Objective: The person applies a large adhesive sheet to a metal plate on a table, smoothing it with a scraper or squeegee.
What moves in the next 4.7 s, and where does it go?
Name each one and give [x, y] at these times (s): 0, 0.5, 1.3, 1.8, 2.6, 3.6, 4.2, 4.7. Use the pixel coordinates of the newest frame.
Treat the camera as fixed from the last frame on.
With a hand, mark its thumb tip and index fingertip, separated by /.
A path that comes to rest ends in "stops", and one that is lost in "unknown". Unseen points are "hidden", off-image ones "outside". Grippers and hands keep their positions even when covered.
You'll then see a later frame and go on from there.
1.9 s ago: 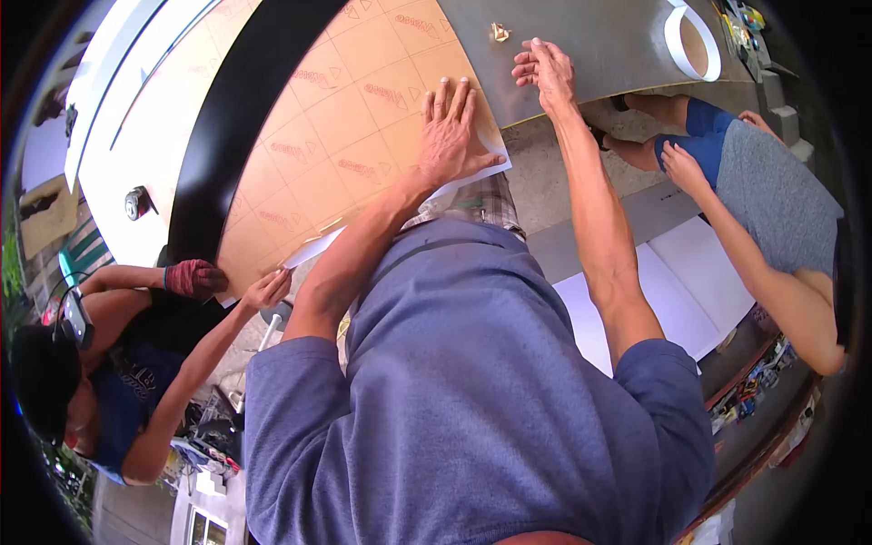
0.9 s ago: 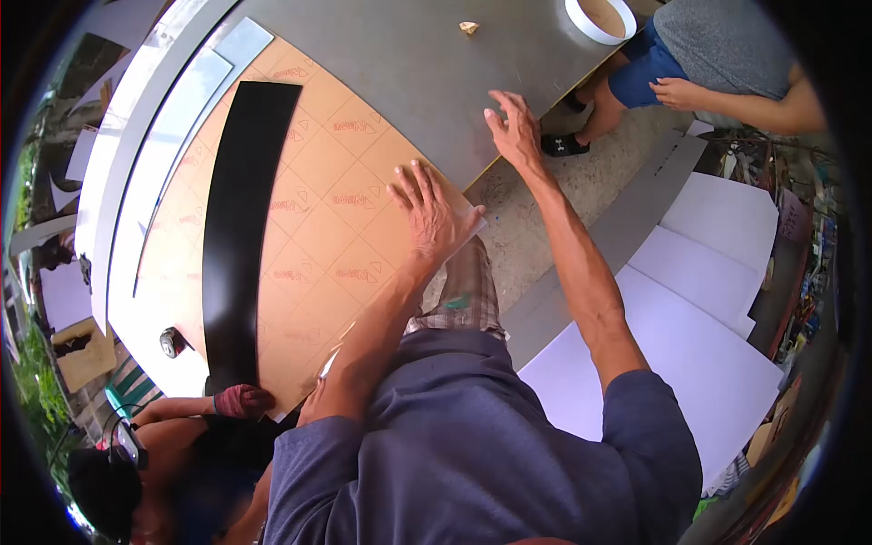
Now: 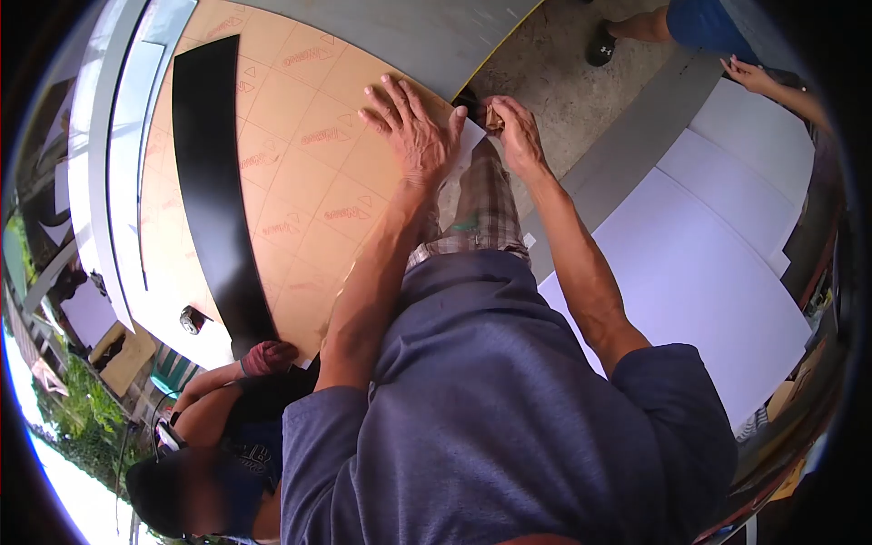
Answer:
left hand: [461, 109]/[402, 82] [451, 109]/[399, 84] [445, 107]/[408, 82] [447, 103]/[419, 83] [439, 110]/[435, 101] [447, 112]/[434, 112] [440, 99]/[425, 111] [436, 96]/[426, 106]
right hand: [495, 98]/[484, 102] [467, 113]/[454, 121] [468, 117]/[456, 116] [469, 117]/[458, 123] [473, 120]/[461, 128] [472, 118]/[464, 123] [471, 118]/[465, 125] [451, 108]/[457, 114]

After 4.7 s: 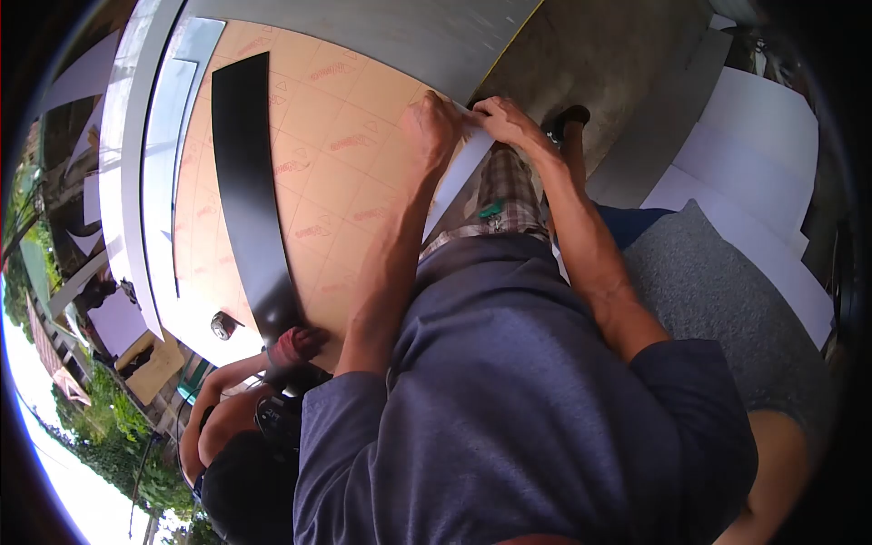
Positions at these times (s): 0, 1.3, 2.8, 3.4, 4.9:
torn strip of brown backing paper: hidden hidden [414, 121] [405, 107] [267, 39]
left hand: [449, 100]/[441, 109] [446, 118]/[422, 114] [441, 142]/[413, 124] [441, 140]/[405, 124] [391, 114]/[380, 117]
right hand: [464, 110]/[471, 116] [460, 128]/[469, 128] [416, 124]/[415, 109] [393, 106]/[396, 93] [251, 37]/[261, 35]

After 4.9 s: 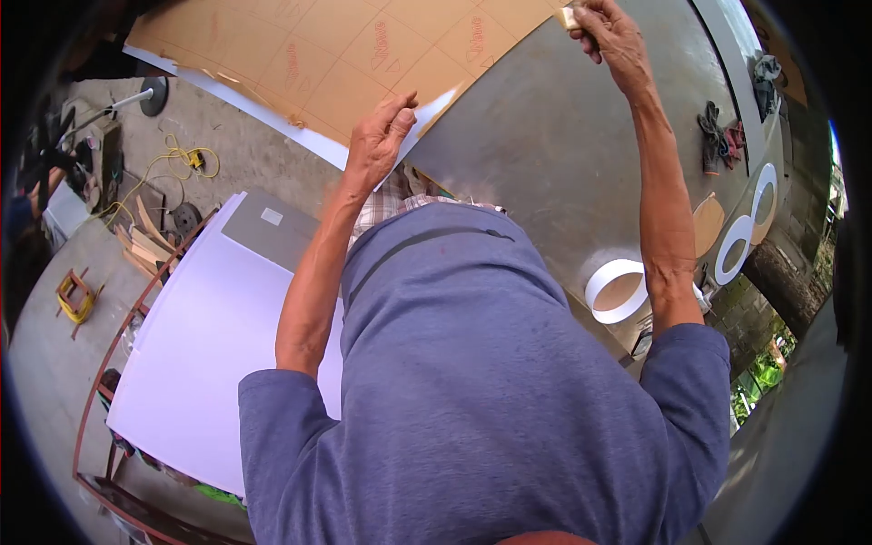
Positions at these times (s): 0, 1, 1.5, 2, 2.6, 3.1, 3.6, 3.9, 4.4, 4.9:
torn strip of brown backing paper: [565, 19] hidden hidden hidden hidden hidden [442, 111] [484, 70] [463, 70] [471, 61]
left hand: [415, 115]/[415, 94] [374, 133]/[384, 123] [363, 153]/[350, 166] [370, 155]/[373, 167] [373, 151]/[377, 173] [386, 167]/[372, 193] [404, 142]/[399, 117] [406, 142]/[400, 119] [468, 83]/[464, 65] [472, 68]/[470, 60]
right hand: [580, 11]/[575, 16] [418, 161]/[406, 146] [413, 142]/[432, 114] [426, 117]/[435, 105] [423, 124]/[429, 106] [431, 124]/[434, 111] [445, 111]/[450, 105] [490, 56]/[495, 56] [464, 34]/[468, 32] [527, 46]/[516, 22]

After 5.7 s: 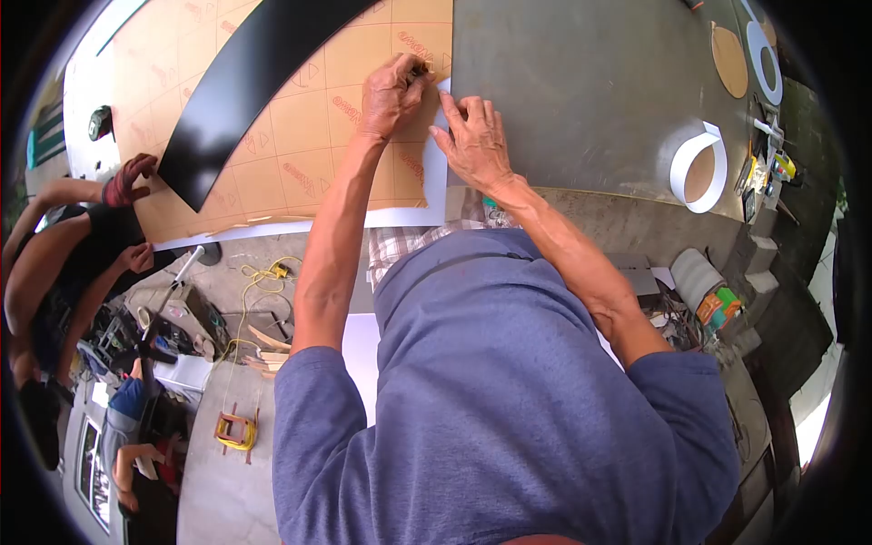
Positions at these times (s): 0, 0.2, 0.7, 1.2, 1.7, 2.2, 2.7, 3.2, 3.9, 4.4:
torn strip of brown backing paper: [428, 72] [424, 73] [427, 74] [435, 75] [435, 75] [432, 76] [435, 73] [439, 78] [457, 63] [464, 55]
left hand: [431, 75]/[422, 67] [435, 75]/[425, 68] [439, 78]/[429, 71] [440, 76]/[428, 71] [437, 76]/[428, 72] [437, 76]/[426, 71] [436, 77]/[427, 71] [436, 77]/[429, 73] [449, 79]/[444, 67] [450, 50]/[449, 42]

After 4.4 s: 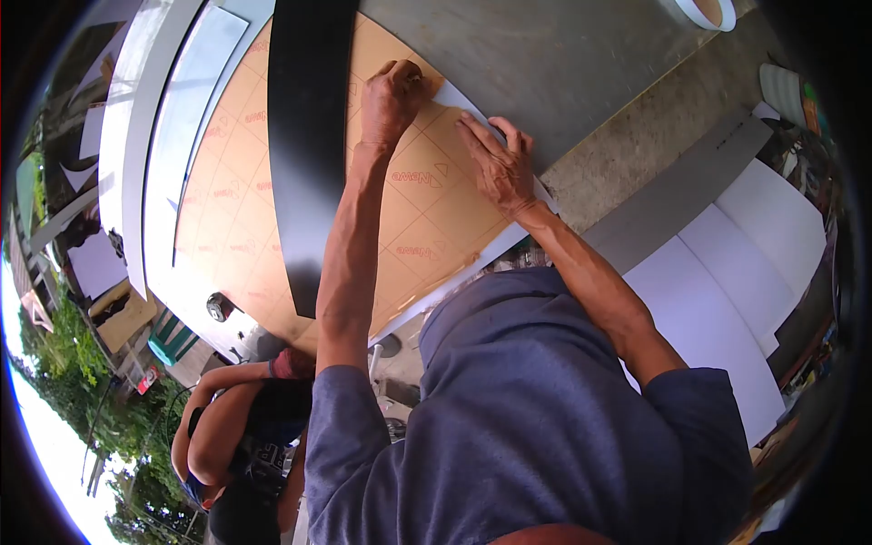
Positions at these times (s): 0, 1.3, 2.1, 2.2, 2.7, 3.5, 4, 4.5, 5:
black plastic strip: [308, 136] [308, 136] [308, 136] [301, 136] [291, 133] [216, 95] stops
torn strip of brown backing paper: [428, 82] [365, 29] [316, 78] [316, 78] [316, 78] [316, 78] [381, 53] [361, 34] [336, 21]
left hand: [424, 80]/[418, 75] [332, 16]/[327, 16] [253, 140]/[256, 143] [253, 150]/[251, 154] [250, 148]/[244, 146] [385, 104]/[324, 86] [400, 60]/[376, 44] [366, 30]/[352, 28] [337, 14]/[322, 16]
right hand: [479, 155]/[461, 127] [478, 152]/[462, 122] [348, 125]/[350, 107] [338, 124]/[344, 106] [291, 106]/[288, 92] [341, 83]/[328, 98] [427, 76]/[409, 58] stops

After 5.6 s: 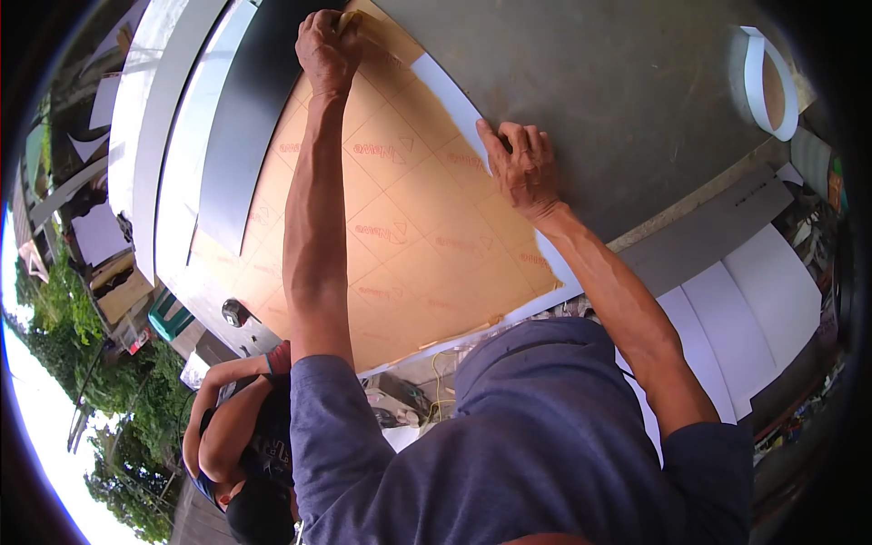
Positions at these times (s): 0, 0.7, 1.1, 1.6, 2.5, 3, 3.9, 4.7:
black plastic strip: [248, 109] [248, 109] [248, 109] [248, 109] [230, 62] [211, 85] stops
large white sheet with brown backing paper: [368, 211] [368, 211] [368, 211] [368, 211] [368, 211] [368, 211] [348, 193] [361, 198]
torn strip of brown backing paper: [379, 30] [346, 15] [391, 48] [380, 42] [367, 35] stops
left hand: [358, 14]/[344, 18] outside [405, 66]/[372, 51] [372, 43]/[368, 41] [330, 41]/[272, 40] [401, 70]/[339, 64] [416, 80]/[353, 69] [416, 83]/[354, 72]
right hand: [496, 148]/[481, 124] [495, 150]/[484, 124] [491, 149]/[484, 128] [422, 23]/[405, 5] outside [391, 17]/outside outside outside

